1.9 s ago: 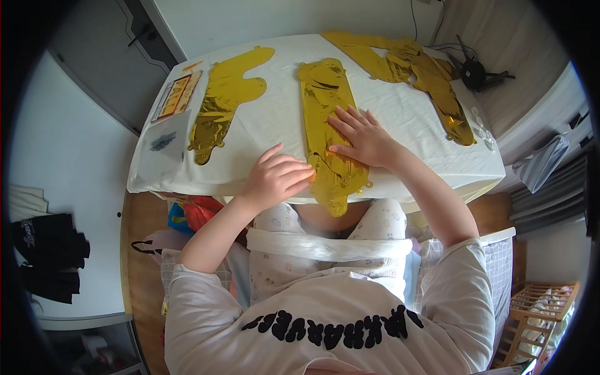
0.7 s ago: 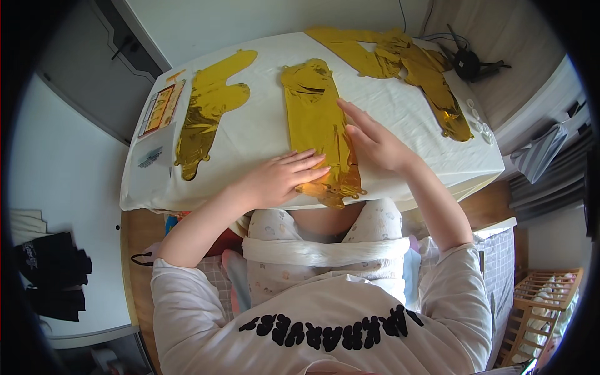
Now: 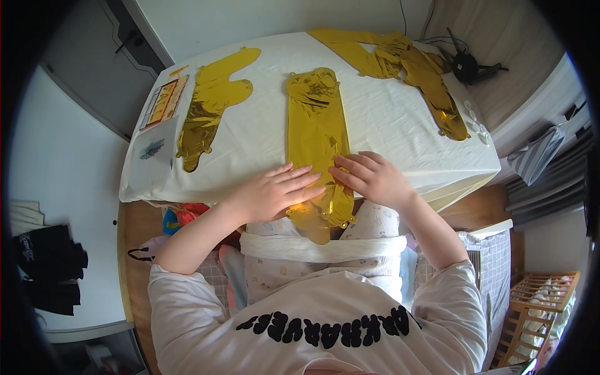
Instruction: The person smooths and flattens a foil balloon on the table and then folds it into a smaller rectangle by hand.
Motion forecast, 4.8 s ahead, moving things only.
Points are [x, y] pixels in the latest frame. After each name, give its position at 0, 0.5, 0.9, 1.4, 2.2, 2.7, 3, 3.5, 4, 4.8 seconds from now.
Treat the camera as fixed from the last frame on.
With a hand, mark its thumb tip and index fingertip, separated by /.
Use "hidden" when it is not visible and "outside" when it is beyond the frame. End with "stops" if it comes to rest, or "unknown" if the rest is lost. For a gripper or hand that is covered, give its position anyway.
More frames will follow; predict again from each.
gold I-shaped foil balloon: [319, 150] [319, 154] [318, 155] [318, 157] [317, 157] [316, 156] [317, 156] [319, 155] [319, 151] [315, 130]
left hand: [287, 203]/[322, 188] [291, 195]/[314, 175] [290, 188]/[296, 179] [297, 186]/[315, 178] [296, 187]/[309, 180] [299, 189]/[312, 184] [300, 189]/[313, 185] [298, 188]/[312, 183] [295, 188]/[309, 171] [308, 182]/[309, 170]
right hand: [353, 180]/[333, 167] [351, 181]/[334, 169] [347, 183]/[335, 169] [348, 183]/[333, 171] [350, 185]/[337, 173] [350, 183]/[337, 173] [352, 186]/[340, 175] [350, 185]/[340, 174] [349, 182]/[341, 170] [347, 175]/[345, 168]

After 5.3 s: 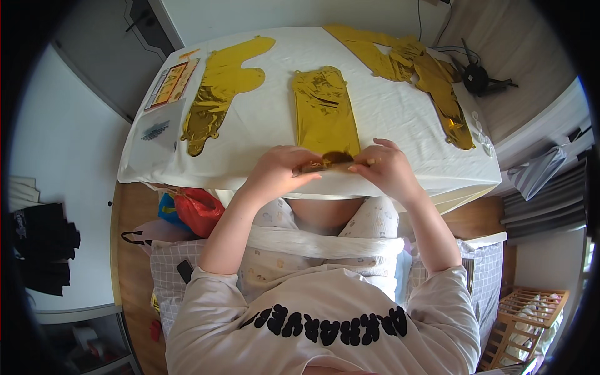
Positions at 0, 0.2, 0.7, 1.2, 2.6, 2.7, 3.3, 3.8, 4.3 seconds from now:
gold I-shaped foil balloon: [325, 124] [328, 145] [330, 144] [329, 127] [333, 122] stops
left hand: [310, 175]/[318, 158] [308, 176]/[322, 168] [314, 177]/[323, 171] [308, 175]/[317, 157] [305, 167]/[303, 141] [305, 166]/[302, 139] [307, 164]/[300, 136] [327, 189]/[333, 167] [323, 188]/[332, 169]
right hand: [357, 170]/[356, 165] [360, 182]/[354, 172] [364, 183]/[357, 170] [359, 172]/[357, 165] [355, 156]/[355, 152] [356, 158]/[354, 151] [353, 155]/[354, 145] [351, 155]/[355, 140] [361, 155]/[368, 130]

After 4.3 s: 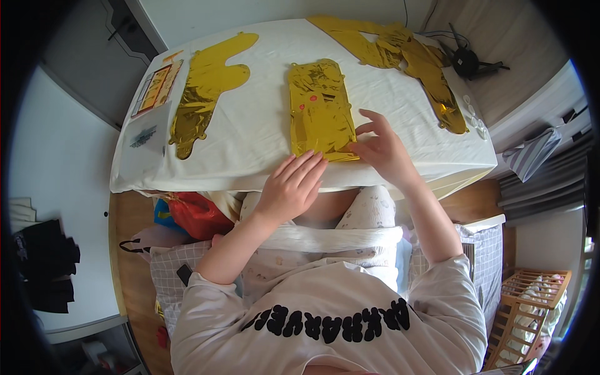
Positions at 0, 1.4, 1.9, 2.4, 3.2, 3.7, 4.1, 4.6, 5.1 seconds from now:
gold I-shaped foil balloon: [321, 112] [321, 114] [326, 118] [326, 131] stops
left hand: [316, 182]/[323, 161] [305, 172]/[310, 148] [304, 176]/[311, 148] [302, 171]/[322, 148] [294, 173]/[314, 131] [298, 177]/[312, 118] [290, 144]/[297, 117] [298, 148]/[298, 120] [298, 149]/[296, 116]
right hand: [352, 146]/[358, 119] [356, 166]/[356, 161] [364, 173]/[361, 172] [368, 184]/[360, 164] [356, 169]/[343, 149] [359, 166]/[342, 150] stops

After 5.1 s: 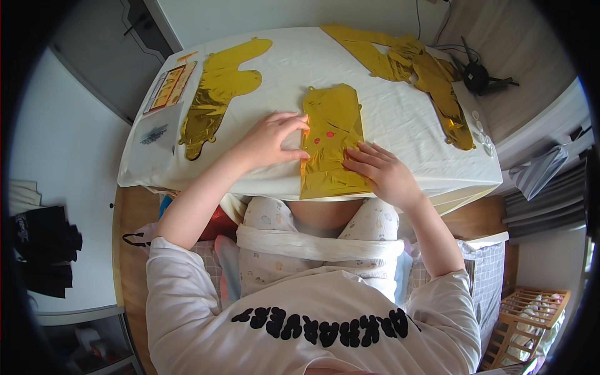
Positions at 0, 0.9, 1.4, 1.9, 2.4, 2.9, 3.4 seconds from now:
gold I-shaped foil balloon: [335, 142] [333, 141] [334, 128] [336, 123] stops
left hand: [305, 157]/[305, 124] [303, 180]/[315, 144] [303, 163]/[317, 142] [309, 149]/[300, 114] [306, 140]/[295, 106] [308, 135]/[295, 105] [309, 132]/[297, 107]
right hand: [363, 173]/[348, 160] [366, 175]/[349, 161] [366, 165]/[361, 150] [363, 137]/[366, 139] [362, 123]/[364, 129] stops

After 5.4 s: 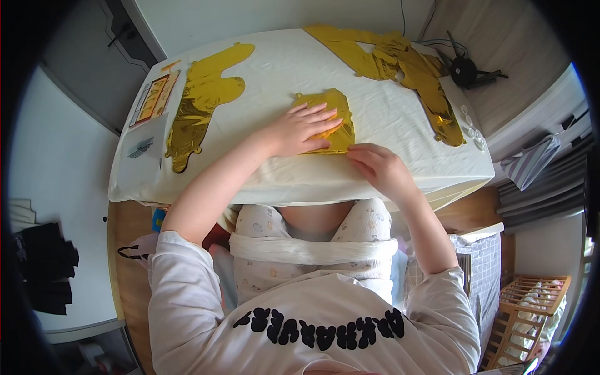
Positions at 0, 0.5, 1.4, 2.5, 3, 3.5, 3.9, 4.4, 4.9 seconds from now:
left hand: [329, 148]/[340, 119] [327, 156]/[340, 118] [327, 156]/[338, 119] [330, 157]/[337, 121] [328, 157]/[337, 120] [330, 157]/[338, 123] [327, 152]/[326, 106] [299, 165]/[308, 107] [288, 185]/[302, 152]
right hand: [357, 163]/[353, 154] [359, 164]/[359, 142] [362, 139]/[360, 125] [359, 150]/[360, 125] [365, 143]/[358, 120] [328, 137]/[328, 108] [326, 142]/[336, 106] stops

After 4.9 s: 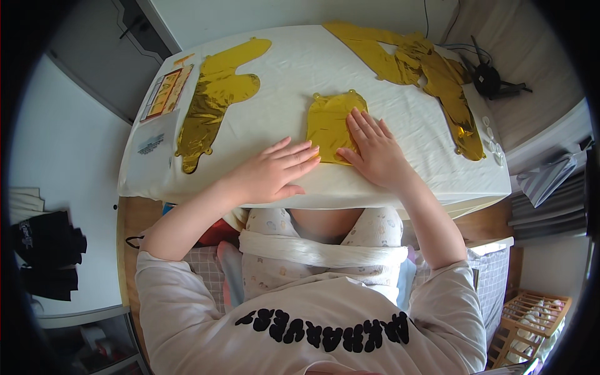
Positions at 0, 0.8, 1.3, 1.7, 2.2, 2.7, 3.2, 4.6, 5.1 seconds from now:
gold I-shaped foil balloon: [337, 128] [335, 128] [336, 127] [337, 127] [336, 128] [338, 128] [344, 129] [345, 128] [344, 156]
left hand: [301, 192]/[317, 158] [292, 174]/[302, 141] [293, 167]/[297, 147] [311, 154]/[300, 139] [305, 160]/[307, 145] [332, 143]/[335, 115] [344, 156]/[356, 122] [342, 164]/[354, 120] [337, 205]/[353, 146]

